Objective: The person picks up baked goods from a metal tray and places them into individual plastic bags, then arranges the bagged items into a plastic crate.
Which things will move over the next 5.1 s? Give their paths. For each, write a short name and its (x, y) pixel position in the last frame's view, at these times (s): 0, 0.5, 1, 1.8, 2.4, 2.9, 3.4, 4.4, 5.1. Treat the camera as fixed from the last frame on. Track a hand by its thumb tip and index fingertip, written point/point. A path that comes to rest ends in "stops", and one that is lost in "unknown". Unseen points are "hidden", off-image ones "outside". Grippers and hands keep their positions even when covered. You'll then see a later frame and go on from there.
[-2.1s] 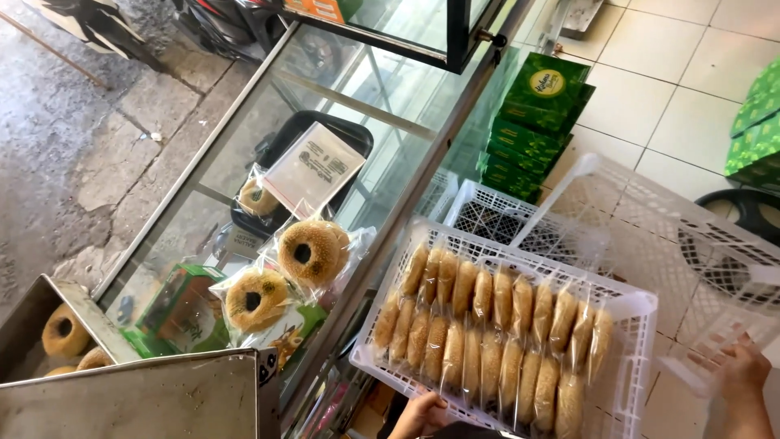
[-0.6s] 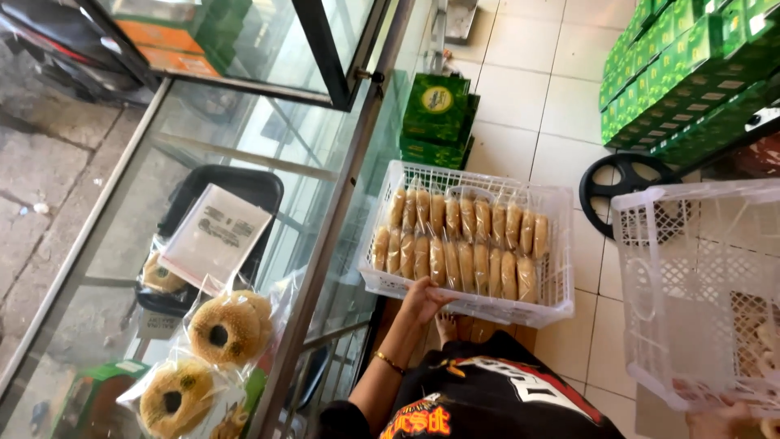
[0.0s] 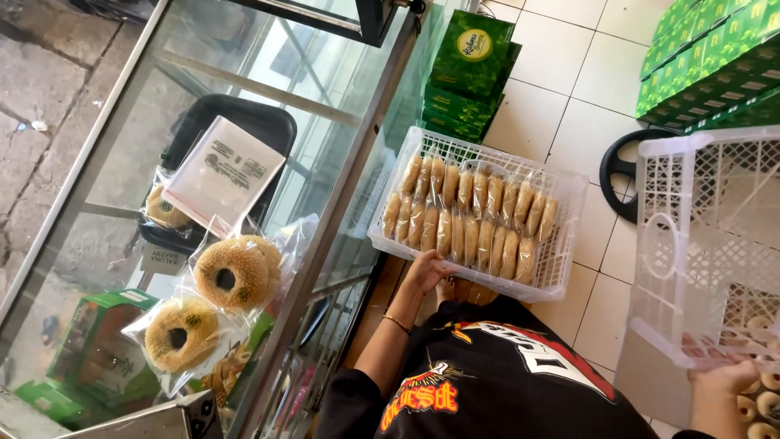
empty white plastic crate: (719, 244) (729, 251) (740, 242) (540, 174) (501, 194) (499, 192) (489, 198) (486, 199) (522, 217)
left hand: (439, 252)/(441, 255) (431, 248)/(435, 251) (432, 246)/(435, 252) (426, 229)/(428, 230) (396, 244)/(417, 243) (402, 244)/(420, 247) (400, 247)/(419, 247) (380, 263)/(384, 259) (384, 318)/(365, 278)
right hand: (737, 348)/(717, 334) (772, 357)/(748, 341) (758, 352)/(745, 335) (629, 245)/(616, 230) (587, 242)/(582, 221) (586, 227)/(587, 216) (575, 235)/(572, 224) (568, 239)/(570, 222) unknown

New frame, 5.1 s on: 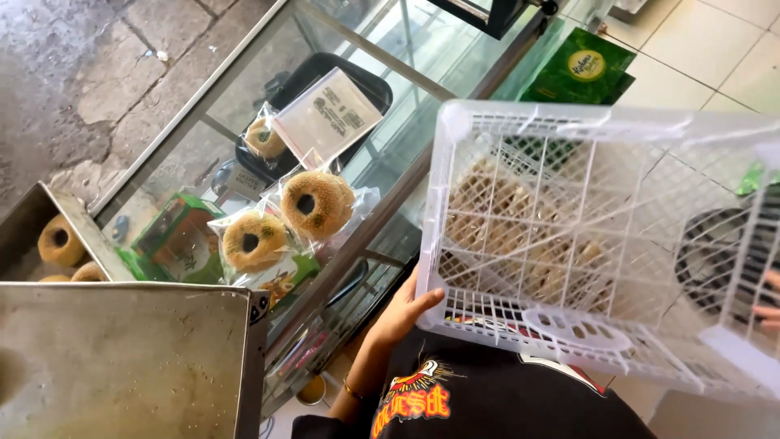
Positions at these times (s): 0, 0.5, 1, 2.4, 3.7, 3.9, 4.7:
empty white plastic crate: (609, 244) (429, 109) (368, 72) (328, 91) stops
bagged sesame donut: (312, 204) (312, 204) (312, 204) (486, 209) (459, 215) stops
bagged sesame donut: (342, 195) (342, 195) (342, 195) (342, 195) (360, 215) (370, 222) (518, 240)
left hand: (434, 290)/(426, 250) (333, 279)/(329, 238) (291, 327)/(290, 298) (331, 254)/(314, 230) (339, 253)/(334, 243) (348, 261)/(343, 249) (327, 238)/(281, 227)

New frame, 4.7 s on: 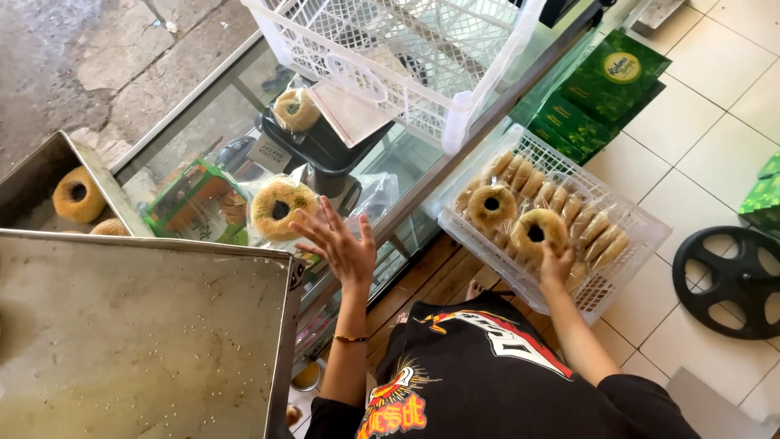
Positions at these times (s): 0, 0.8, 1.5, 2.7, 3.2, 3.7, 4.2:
bagged sesame donut: (537, 235) (534, 236) (534, 236) (534, 236) (531, 235) (525, 245) (525, 245)
bagged sesame donut with green topping: (284, 210) (341, 189) (430, 204) (529, 170) (517, 171) stops
left hand: (364, 213)/(321, 197) (367, 214)/(332, 198) (355, 217)/(325, 204) (367, 211)/(338, 202) stops
right hand: (546, 240)/(569, 236) (452, 209)/(458, 188) (452, 216)/(465, 184) (542, 174)/(567, 169) (538, 225)/(547, 209) (520, 205)/(530, 174) (408, 197)/(400, 189)

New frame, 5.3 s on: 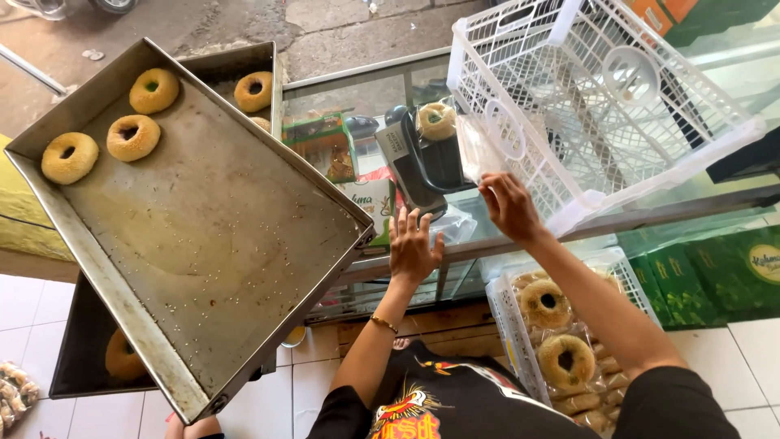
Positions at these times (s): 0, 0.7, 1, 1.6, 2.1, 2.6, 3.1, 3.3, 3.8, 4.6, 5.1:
clear plastic bag: hidden (439, 280) (302, 346) (147, 317) (117, 195) (141, 196) (138, 204) (134, 200) (133, 210) (140, 209) (152, 216)
donut with dark filling: (133, 137) (133, 137) (133, 137) (133, 137) (133, 137) (133, 137) (133, 137) (133, 137) (117, 128) outside (71, 199)
left hand: (439, 233)/(427, 215) (417, 303)/(419, 289) (293, 366)/(278, 359) (148, 317)/(134, 306) (116, 236)/(110, 227) (120, 222)/(98, 194) (120, 225)/(94, 198) (116, 224)/(90, 196) (116, 227)/(96, 209) (115, 233)/(94, 215) (122, 227)/(111, 209)
right hand: (481, 188)/(485, 185) (458, 246)/(458, 247) (333, 325)/(308, 307) (116, 261)/(150, 297) (162, 199)/(103, 201) (122, 164)/(110, 154) (172, 135)/(185, 116) (157, 135)/(181, 112) (131, 134)/(140, 101) (52, 146)/(9, 95) (133, 194)/(70, 186)

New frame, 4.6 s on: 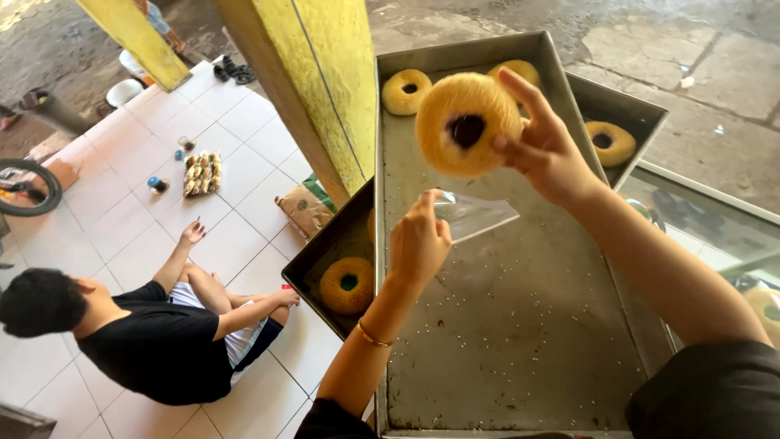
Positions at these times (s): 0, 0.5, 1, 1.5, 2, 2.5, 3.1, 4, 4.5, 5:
clear plastic bag: (473, 216) (478, 230) (479, 231) (474, 265) (501, 254) (510, 226) (512, 262) (524, 287) (533, 283) (496, 223)
donut with dark filling: (467, 126) (494, 213) (485, 223) (484, 267) (510, 260) (510, 239) (520, 269) (533, 294) (538, 288) (501, 230)
left hand: (437, 219)/(435, 193) (448, 220)/(452, 198) (455, 223)/(464, 194) (462, 236)/(488, 234) (422, 191)/(435, 153) (449, 199)/(461, 161) (489, 213)/(503, 206) (519, 235)/(527, 222) (522, 241)/(527, 218) (452, 202)/(472, 196)
right hand: (498, 143)/(502, 75) (517, 228)/(487, 191) (505, 241)/(472, 216) (506, 245)/(490, 197) (516, 252)/(511, 230) (533, 225)/(518, 202) (542, 227)/(553, 204) (535, 228)/(536, 220) (589, 187)/(579, 192) (594, 185)/(606, 182)

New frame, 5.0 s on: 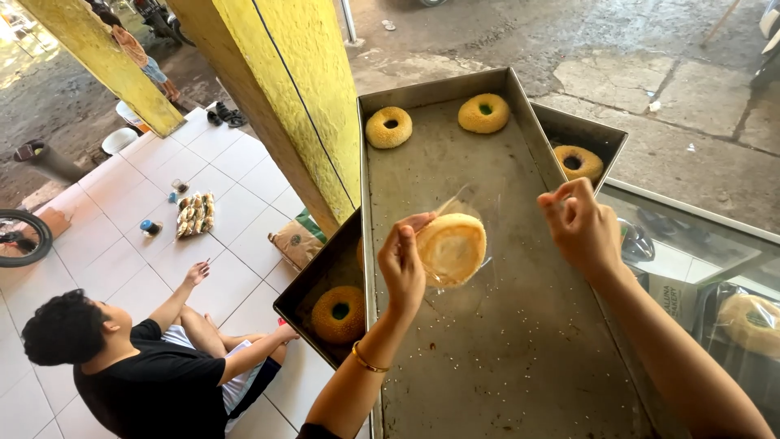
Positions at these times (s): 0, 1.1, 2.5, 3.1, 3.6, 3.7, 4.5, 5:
clear plastic bag: (455, 244) (499, 292) (499, 288) (493, 292) (523, 349) (551, 359) (753, 419) (670, 393)
donut with dark filling: (451, 250) (496, 293) (495, 286) (488, 293) (518, 348) (547, 358) (749, 418) (668, 392)
left hand: (411, 227)/(431, 220) (447, 251)/(467, 233) (451, 250)/(433, 250) (437, 242)/(443, 229) (463, 275)/(485, 249) (471, 284)/(495, 253) (456, 273)/(472, 245) (454, 272)/(465, 242)
right hand: (544, 202)/(555, 199) (541, 265)/(515, 233) (556, 238)/(567, 259) (550, 264)/(534, 238) (614, 334)/(614, 322) (660, 350)/(664, 337) outside (709, 380)/(710, 362)

